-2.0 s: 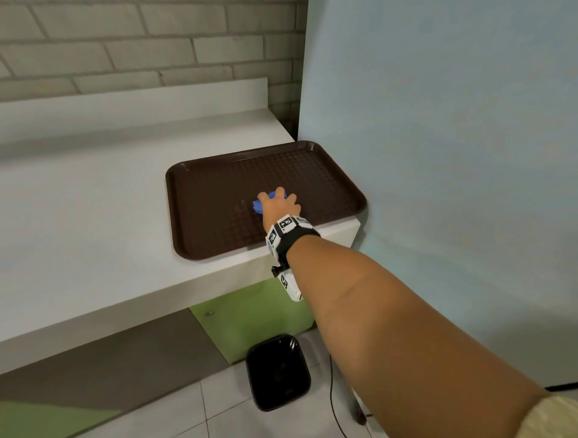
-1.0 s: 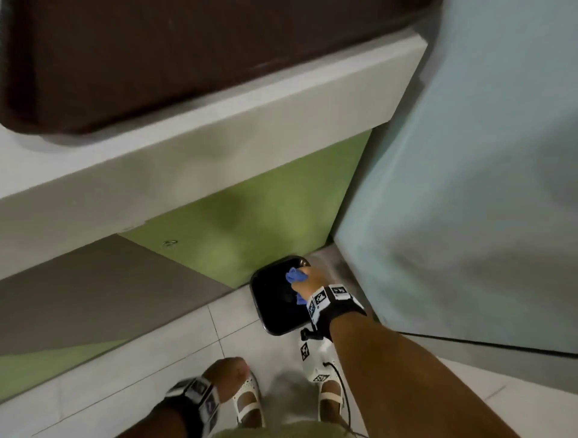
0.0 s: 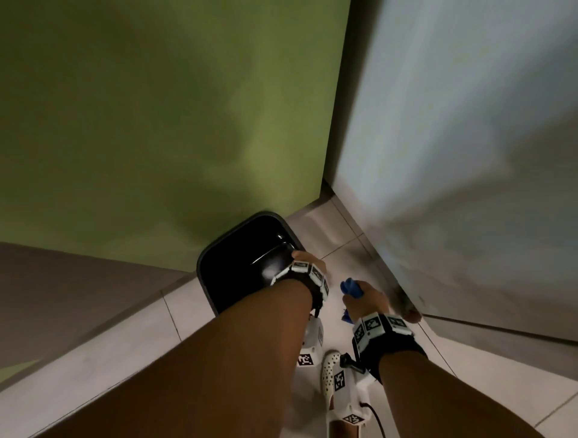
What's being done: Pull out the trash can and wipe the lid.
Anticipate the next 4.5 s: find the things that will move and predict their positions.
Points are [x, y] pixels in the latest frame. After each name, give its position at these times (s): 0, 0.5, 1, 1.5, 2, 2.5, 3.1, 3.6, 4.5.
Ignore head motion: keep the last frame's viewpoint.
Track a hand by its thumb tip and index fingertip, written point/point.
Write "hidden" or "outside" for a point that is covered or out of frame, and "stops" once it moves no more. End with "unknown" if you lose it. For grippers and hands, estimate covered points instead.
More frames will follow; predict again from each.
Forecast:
blue rag: [350, 294] [342, 288] [291, 283] [280, 292] [293, 293] [322, 296] [338, 268] [340, 259] [323, 258]
black plastic trash can: [249, 263] [316, 264] [303, 271] [297, 277] [296, 279] [295, 279] [296, 274] [294, 275] [289, 276]
left hand: [322, 273]/[313, 264] [287, 274]/[280, 265] [263, 270]/[268, 282] [250, 258]/[268, 278] [250, 262]/[264, 287] [250, 261]/[262, 287] [251, 260]/[263, 284] [249, 262]/[261, 287] [247, 263]/[257, 289]
right hand: [344, 295]/[343, 285] [335, 298]/[345, 278] [283, 297]/[289, 268] [257, 307]/[266, 281] [276, 302]/[283, 281] [299, 300]/[310, 282] [317, 271]/[331, 253] [329, 262]/[339, 244] [308, 266]/[314, 244]

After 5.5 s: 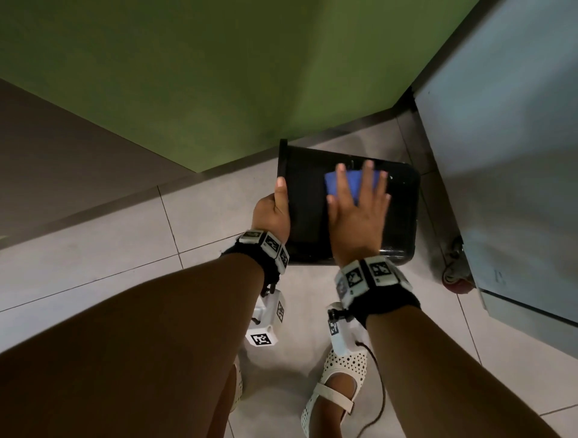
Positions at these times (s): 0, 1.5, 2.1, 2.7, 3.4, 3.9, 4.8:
blue rag: [353, 185] [317, 212] [423, 190] [417, 206] [342, 207] [357, 225] [388, 230]
black plastic trash can: [348, 205] [350, 207] [350, 207] [341, 222] [364, 218] [364, 217] [349, 201]
left hand: [279, 174]/[290, 212] [278, 176]/[298, 204] [280, 179]/[295, 213] [273, 153]/[264, 153] [314, 168]/[317, 190] [294, 169]/[294, 188] [282, 189]/[291, 194]
right hand: [330, 193]/[341, 163] [291, 237]/[297, 204] [406, 190]/[435, 176] [401, 209]/[426, 192] [320, 217]/[332, 187] [335, 232]/[348, 207] [372, 232]/[391, 208]

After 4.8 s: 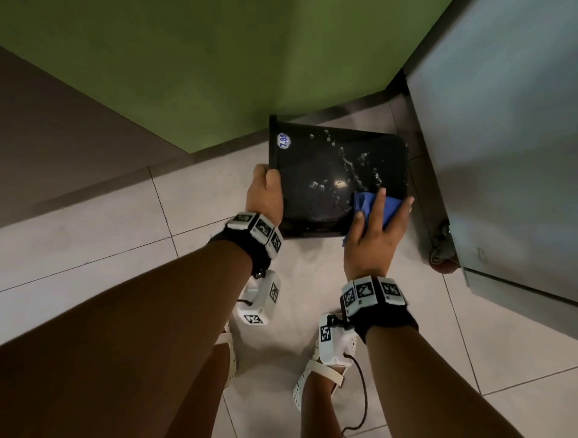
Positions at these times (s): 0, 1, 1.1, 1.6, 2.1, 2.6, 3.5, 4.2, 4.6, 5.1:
blue rag: [376, 209] [376, 200] [326, 208] [305, 175] [390, 184] [384, 179] [326, 163] [302, 209] [393, 195] [330, 181]
left hand: [272, 168]/[281, 173] [270, 154]/[287, 161] [268, 153]/[286, 164] [270, 154]/[289, 163] [270, 155]/[286, 163] [270, 157]/[287, 163] [269, 156]/[286, 164] [267, 156]/[289, 168] [268, 157]/[285, 166] [266, 161]/[281, 169]
right hand: [360, 210]/[379, 188] [359, 203]/[378, 181] [311, 214]/[323, 188] [285, 179]/[296, 157] [376, 188]/[396, 168] [368, 183]/[387, 158] [311, 168]/[318, 141] [295, 226]/[287, 199] [376, 198]/[396, 179] [320, 189]/[329, 163]

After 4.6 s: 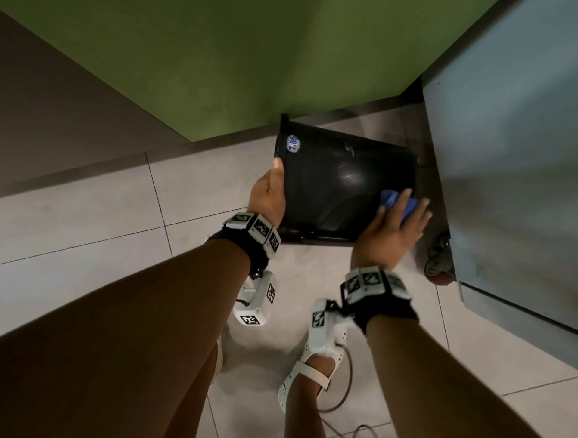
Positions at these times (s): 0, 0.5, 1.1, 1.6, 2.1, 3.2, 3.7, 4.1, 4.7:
blue rag: [399, 204] [338, 184] [320, 163] [414, 194] [343, 208] [378, 229] [393, 196] [362, 199] [354, 216]
black plastic trash can: [345, 183] [342, 186] [343, 185] [339, 193] [347, 216] [349, 189] stops
left hand: [276, 154]/[291, 165] [274, 157]/[288, 167] [274, 160]/[291, 171] [279, 117]/[292, 139] [292, 133]/[291, 147] [294, 143]/[300, 165] [287, 165]/[297, 174] stops
right hand: [382, 205]/[403, 188] [327, 191]/[338, 166] [309, 170]/[316, 139] [401, 193]/[424, 179] [323, 215]/[335, 184] [361, 229]/[375, 211] [383, 197]/[403, 177] [343, 204]/[350, 182] [337, 222]/[348, 194]

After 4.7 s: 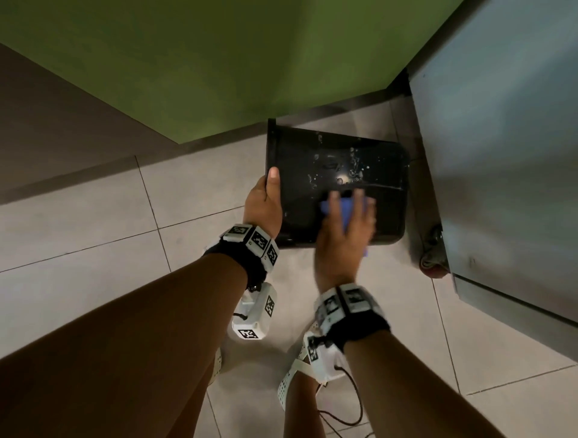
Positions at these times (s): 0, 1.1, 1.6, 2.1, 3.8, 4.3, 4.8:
blue rag: [343, 213] [409, 189] [377, 152] [318, 192] [408, 200] [344, 182] [354, 202]
black plastic trash can: [337, 186] [337, 186] [333, 185] [337, 186] [333, 215] [338, 212] [343, 187]
left hand: [272, 165]/[284, 172] [271, 168]/[287, 183] [270, 167]/[285, 180] [268, 168]/[284, 178] [260, 135]/[255, 146] [257, 169]/[241, 163] [282, 164]/[295, 178]
right hand: [327, 220]/[337, 191] [391, 189]/[412, 172] [362, 159]/[375, 128] [290, 214]/[303, 173] [392, 204]/[411, 184] [330, 192]/[334, 161] [338, 208]/[347, 182]

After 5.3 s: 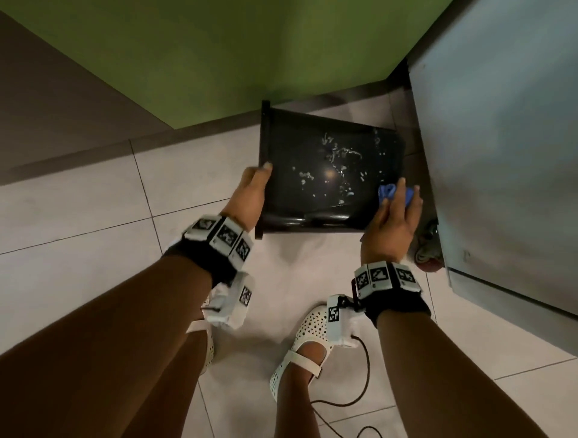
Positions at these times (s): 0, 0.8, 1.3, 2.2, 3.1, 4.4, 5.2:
blue rag: [396, 194] [410, 182] [297, 183] [325, 147] [407, 162] [300, 181] [401, 190]
black plastic trash can: [330, 172] [334, 167] [325, 166] [326, 169] [328, 168] [328, 175] [320, 200]
left hand: [267, 159]/[276, 170] [267, 141]/[282, 150] [259, 138]/[279, 148] [258, 143]/[274, 153] [259, 142]/[276, 150] [260, 152]/[277, 166] [298, 100]/[262, 126]
right hand: [388, 199]/[403, 176] [402, 187]/[423, 169] [268, 198]/[280, 166] [309, 151]/[319, 121] [396, 163]/[418, 148] [270, 204]/[282, 167] [389, 197]/[410, 179]

